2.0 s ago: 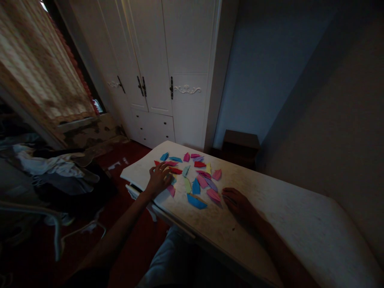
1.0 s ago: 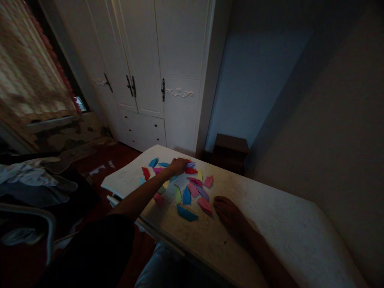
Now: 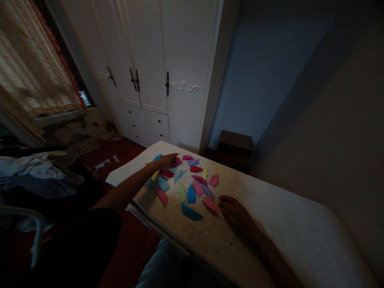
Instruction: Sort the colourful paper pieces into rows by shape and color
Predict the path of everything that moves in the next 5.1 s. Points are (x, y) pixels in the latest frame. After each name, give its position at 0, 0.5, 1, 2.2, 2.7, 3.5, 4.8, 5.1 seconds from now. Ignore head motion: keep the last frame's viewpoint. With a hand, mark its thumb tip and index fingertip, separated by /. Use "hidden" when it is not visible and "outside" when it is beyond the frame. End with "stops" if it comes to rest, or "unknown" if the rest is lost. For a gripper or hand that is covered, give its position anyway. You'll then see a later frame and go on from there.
yellow paper boat: (205, 174) (205, 174) (205, 174) (205, 174) (205, 174) (205, 174) (207, 171) (196, 161)
magenta paper boat: (163, 167) (163, 167) (164, 169) (186, 157) (182, 153) stops
left hand: (177, 165)/(178, 154) (165, 158)/(166, 156) (161, 170)/(163, 167) (186, 160)/(189, 156) (183, 156)/(182, 154) (190, 170)/(194, 164) (206, 173)/(205, 168) (194, 165)/(193, 162)

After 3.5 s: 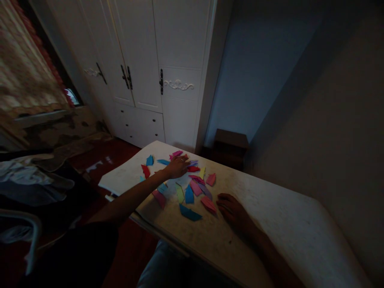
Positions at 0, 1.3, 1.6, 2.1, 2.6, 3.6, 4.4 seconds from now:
pink paper boat: (196, 188) (196, 188) (196, 188) (196, 188) (196, 188) (196, 187) (201, 177)
yellow paper boat: (203, 173) (204, 170) (193, 161) (178, 164) stops
slim deep pink paper boat: (198, 179) (198, 179) (198, 179) (198, 179) (198, 179) (198, 180) (203, 171)
left hand: (187, 170)/(191, 164) (203, 172)/(202, 167) (191, 164)/(190, 162) (176, 168)/(179, 165) (169, 180)/(172, 169) (190, 211)/(194, 205) (187, 210)/(189, 203)
right hand: (221, 207)/(215, 203) (221, 207)/(215, 204) (221, 208)/(215, 204) (221, 208)/(215, 205) (221, 207)/(216, 204) (206, 198)/(200, 194) (205, 186)/(197, 181)

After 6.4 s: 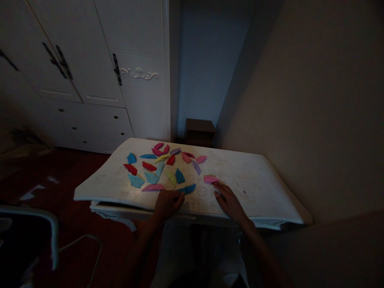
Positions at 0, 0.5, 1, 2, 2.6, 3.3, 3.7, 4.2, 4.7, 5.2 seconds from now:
pink paper boat: (211, 179) (211, 179) (211, 179) (211, 179) (211, 179) (216, 185) (217, 191) (229, 179) (263, 160) (261, 156)
left hand: (184, 193)/(177, 205) (190, 194)/(179, 207) (216, 194)/(207, 204) (209, 189)/(202, 203) (209, 190)/(203, 204) (209, 191)/(204, 203) (213, 195)/(213, 192) (213, 195)/(210, 186) (212, 193)/(210, 191) (211, 192)/(208, 190)
right hand: (216, 194)/(212, 185) (230, 186)/(234, 196) (234, 190)/(241, 201) (236, 190)/(238, 203) (232, 182)/(232, 180) (227, 185)/(225, 187) (228, 192)/(227, 186) (234, 181)/(231, 181) (265, 157)/(266, 159) (260, 161)/(258, 161)

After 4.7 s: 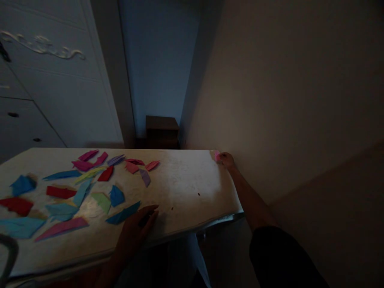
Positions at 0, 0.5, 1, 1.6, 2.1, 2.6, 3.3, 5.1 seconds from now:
pink paper boat: (152, 166) (152, 166) (152, 166) (152, 166) (152, 166) (152, 166) (168, 160) hidden
left hand: (157, 213)/(158, 207) (158, 210)/(157, 205) (160, 209)/(160, 206) (158, 212)/(161, 210) (157, 197)/(157, 193) (157, 166)/(153, 161) (170, 164)/(168, 152) unknown
right hand: (219, 154)/(219, 155) (215, 158)/(214, 158) (213, 160)/(214, 159) (212, 166)/(210, 164) (201, 186)/(196, 184) (202, 186)/(197, 184) (202, 185)/(197, 184) (204, 182)/(198, 180)

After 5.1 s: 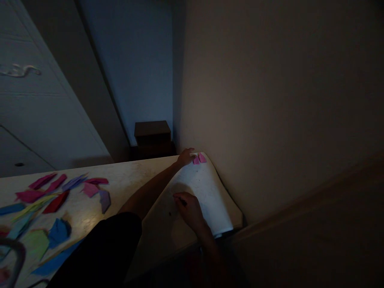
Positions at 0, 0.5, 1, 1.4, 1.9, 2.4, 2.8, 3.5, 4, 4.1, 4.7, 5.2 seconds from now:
pink paper boat: (91, 190) (91, 190) (91, 190) (91, 190) (91, 190) (91, 190) (91, 193) (106, 185) (181, 166) (188, 164) (187, 162) (189, 160)
right hand: (177, 199)/(171, 196) (177, 198)/(171, 197) (176, 201)/(171, 201) (175, 206)/(174, 201) (168, 206)/(171, 200) (86, 208)/(98, 209) (89, 200)/(95, 194) (96, 204)/(109, 190) unknown

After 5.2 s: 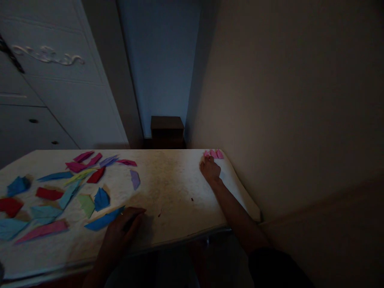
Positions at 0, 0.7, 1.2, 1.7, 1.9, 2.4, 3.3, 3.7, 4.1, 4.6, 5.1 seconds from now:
left hand: (141, 216)/(144, 213) (134, 212)/(137, 211) (135, 216)/(141, 213) (24, 237)/(41, 225) (7, 224)/(22, 217) (79, 177)/(81, 175) outside outside outside outside outside
right hand: (202, 162)/(205, 158) (191, 169)/(190, 170) (188, 174)/(187, 174) (188, 175)/(185, 174) (190, 176)/(186, 173) (190, 186)/(187, 181) (189, 190)/(190, 182) stops

